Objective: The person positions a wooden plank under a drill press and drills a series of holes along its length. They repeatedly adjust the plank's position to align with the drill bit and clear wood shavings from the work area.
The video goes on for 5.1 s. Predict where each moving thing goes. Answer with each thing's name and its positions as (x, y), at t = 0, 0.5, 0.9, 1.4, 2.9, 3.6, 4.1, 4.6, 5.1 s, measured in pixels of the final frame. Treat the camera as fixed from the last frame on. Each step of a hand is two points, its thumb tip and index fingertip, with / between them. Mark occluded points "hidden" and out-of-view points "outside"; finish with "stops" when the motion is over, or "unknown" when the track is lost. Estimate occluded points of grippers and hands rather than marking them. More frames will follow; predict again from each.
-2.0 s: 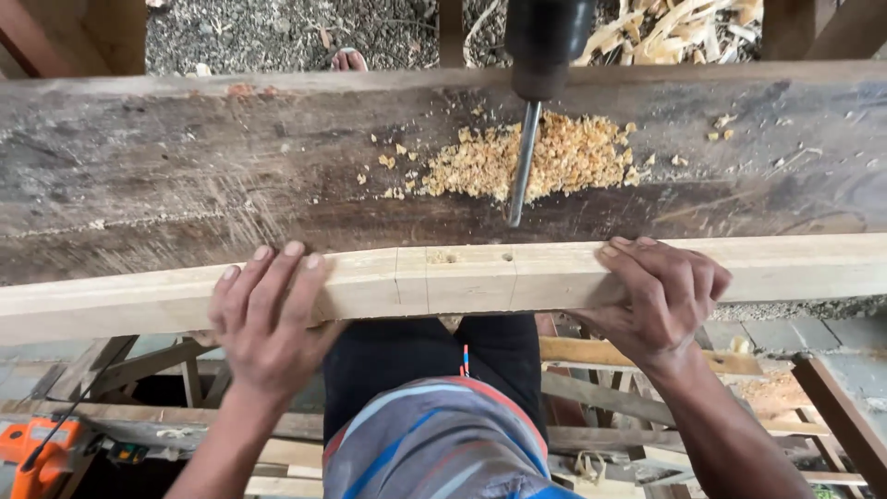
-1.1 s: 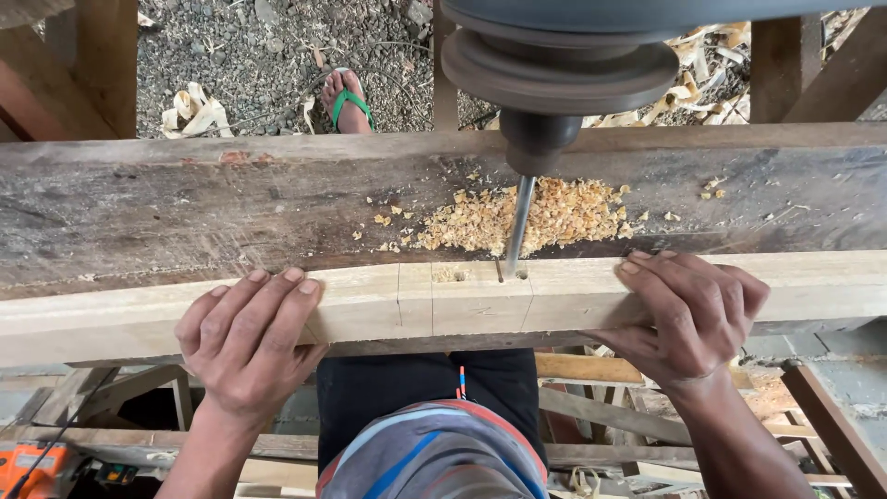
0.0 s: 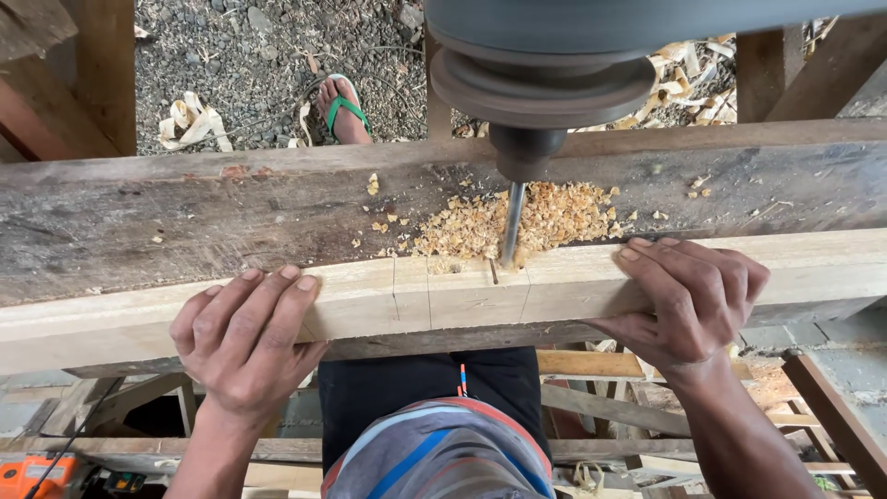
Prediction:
left hand: (326, 332)/(311, 283) (308, 316)/(305, 279) (327, 342)/(301, 282) (330, 355)/(308, 289) (332, 357)/(302, 290) (330, 350)/(295, 283) (326, 357)/(303, 292) (331, 341)/(307, 285) (328, 345)/(302, 283)
right hand: (594, 319)/(625, 254) (594, 316)/(626, 249) (608, 295)/(627, 251) (609, 312)/(614, 274) (586, 327)/(612, 267) (617, 298)/(616, 249) (589, 328)/(613, 268) (620, 285)/(626, 259) (607, 295)/(624, 254)

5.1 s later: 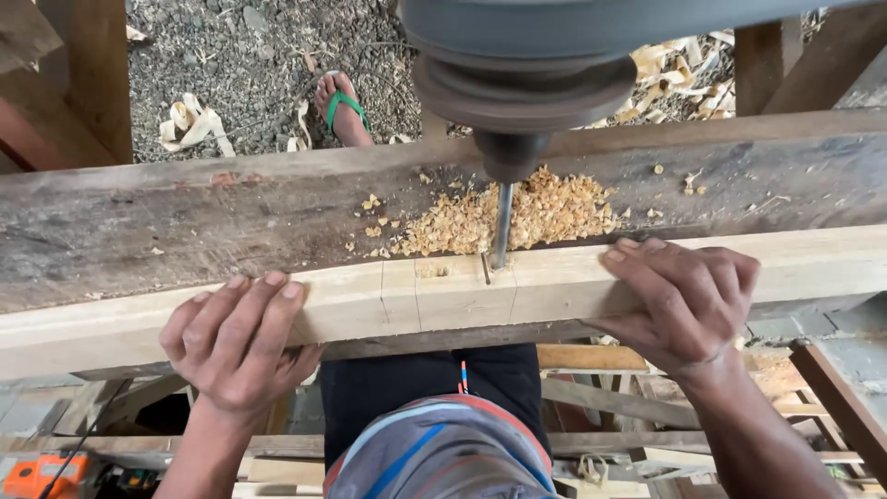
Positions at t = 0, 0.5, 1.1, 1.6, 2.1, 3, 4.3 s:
long pale wooden plank: (455, 292) (448, 290) (450, 298) (453, 305) (480, 304) (483, 296) (480, 288)
left hand: (320, 346)/(294, 284) (317, 340)/(286, 281) (315, 340)/(285, 285) (316, 337)/(295, 298) (353, 349)/(331, 302) (350, 343)/(336, 293) (315, 325)/(321, 281)
right hand: (598, 290)/(615, 250) (609, 278)/(610, 242) (590, 310)/(612, 248) (637, 295)/(606, 266) (600, 325)/(632, 272) (648, 281)/(641, 260) (643, 266)/(652, 247)

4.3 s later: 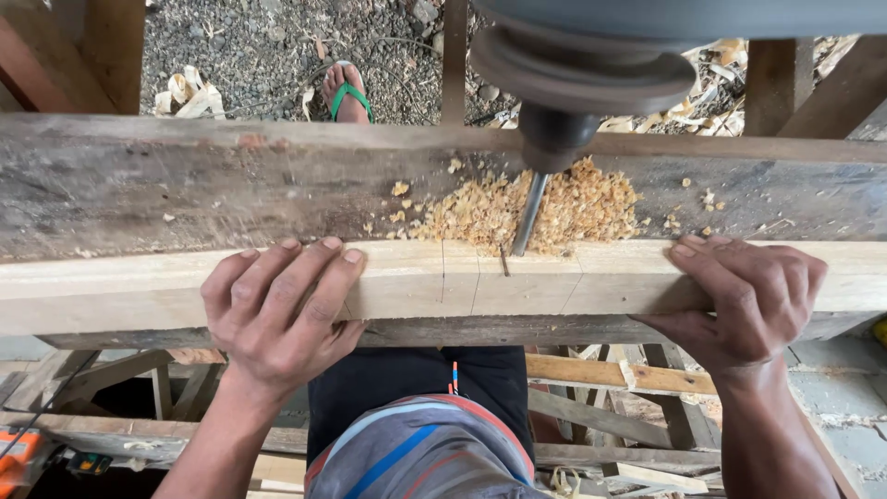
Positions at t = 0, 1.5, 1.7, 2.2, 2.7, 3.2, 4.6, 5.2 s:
long pale wooden plank: (514, 280) (517, 290) (526, 281) (529, 276) (532, 282) (536, 276) (531, 279) (556, 277)
left hand: (347, 300)/(356, 257) (380, 320)/(372, 270) (377, 305)/(376, 265) (370, 290)/(376, 261) (379, 290)/(381, 258) (387, 308)/(378, 254) (399, 304)/(374, 254) (412, 310)/(397, 254)
right hand: (672, 275)/(681, 256) (665, 288)/(671, 270) (648, 307)/(682, 262) (730, 245)/(694, 251) (698, 268)/(695, 258) (653, 314)/(693, 258) (660, 319)/(700, 252) (758, 252)/(716, 256)

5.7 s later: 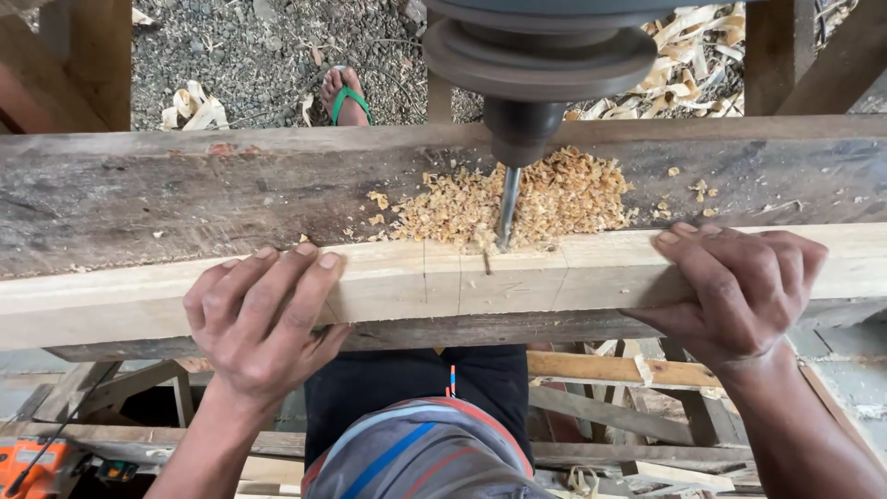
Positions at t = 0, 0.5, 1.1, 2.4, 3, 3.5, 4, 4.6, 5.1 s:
long pale wooden plank: (498, 279) (526, 287) (491, 280) (469, 297) (465, 287) (468, 277) (468, 272) (470, 288) (471, 292)
left hand: (346, 314)/(331, 261) (388, 315)/(365, 267) (352, 317)/(328, 264) (322, 318)/(310, 283) (311, 298)/(305, 270) (311, 293)/(303, 264) (333, 307)/(297, 255) (349, 335)/(302, 270) (355, 333)/(315, 279)
right hand: (706, 252)/(663, 246) (743, 258)/(697, 250) (703, 253)/(660, 248) (582, 328)/(625, 273) (589, 315)/(626, 259) (599, 302)/(631, 252) (609, 288)/(635, 244) (589, 313)/(643, 252) (662, 271)/(625, 270)

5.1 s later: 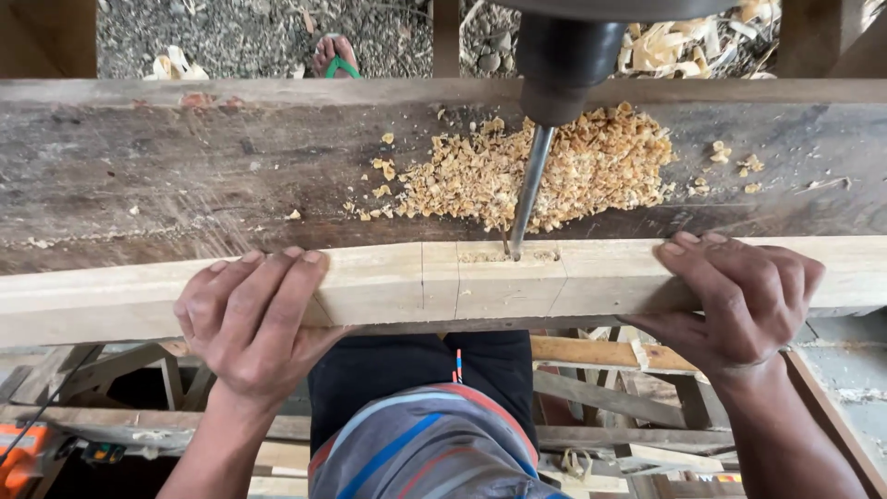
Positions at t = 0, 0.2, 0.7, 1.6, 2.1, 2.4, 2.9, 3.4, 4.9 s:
long pale wooden plank: (496, 280) (498, 279) (502, 271) (505, 262) (506, 257) (506, 270) (510, 269) (526, 259) (507, 278)
left hand: (365, 324)/(318, 263) (334, 281)/(323, 258) (311, 271)/(321, 248) (304, 276)/(319, 239) (320, 259)/(319, 237) (341, 282)/(322, 252) (363, 296)/(330, 244) (380, 299)/(335, 233) (356, 324)/(311, 252)
right hand: (708, 258)/(668, 256) (656, 287)/(671, 251) (638, 302)/(680, 240) (654, 297)/(695, 229) (707, 228)/(705, 220) (658, 286)/(702, 235) (649, 305)/(691, 242) (709, 257)/(719, 221) (656, 316)/(691, 240)

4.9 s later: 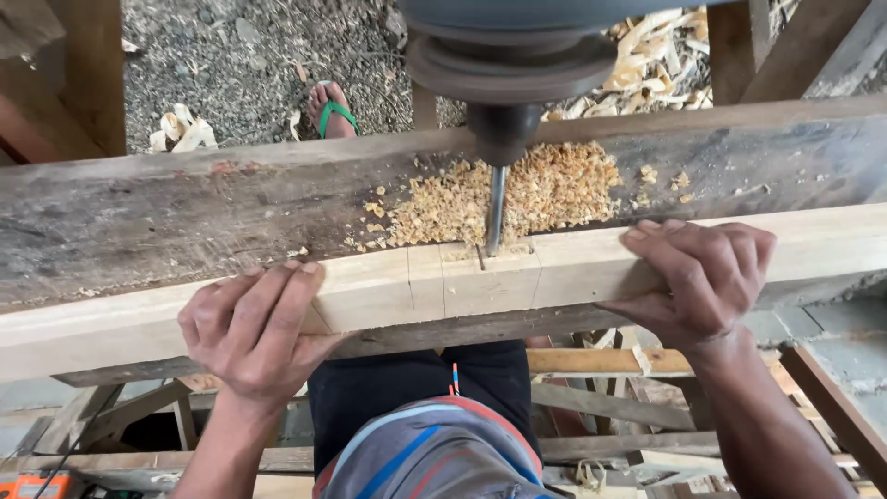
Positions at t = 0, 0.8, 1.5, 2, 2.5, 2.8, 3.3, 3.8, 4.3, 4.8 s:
long pale wooden plank: (480, 277) (485, 273) (488, 266) (479, 260) (518, 265) (508, 255) (492, 265) (467, 271) (475, 313) (465, 334)
left hand: (356, 325)/(315, 268) (363, 321)/(317, 263) (363, 313)/(322, 254) (353, 310)/(309, 249) (390, 303)/(348, 244) (369, 305)/(336, 252) (381, 314)/(327, 254) (369, 324)/(326, 263) (367, 356)/(321, 305) (440, 357)/(461, 334)
right hand: (608, 300)/(632, 234) (627, 253)/(650, 223) (613, 288)/(648, 224) (609, 281)/(639, 217) (645, 276)/(678, 217) (632, 280)/(668, 217) (624, 278)/(657, 218) (616, 293)/(664, 224) (579, 333)/(613, 278) (561, 361)/(587, 304)

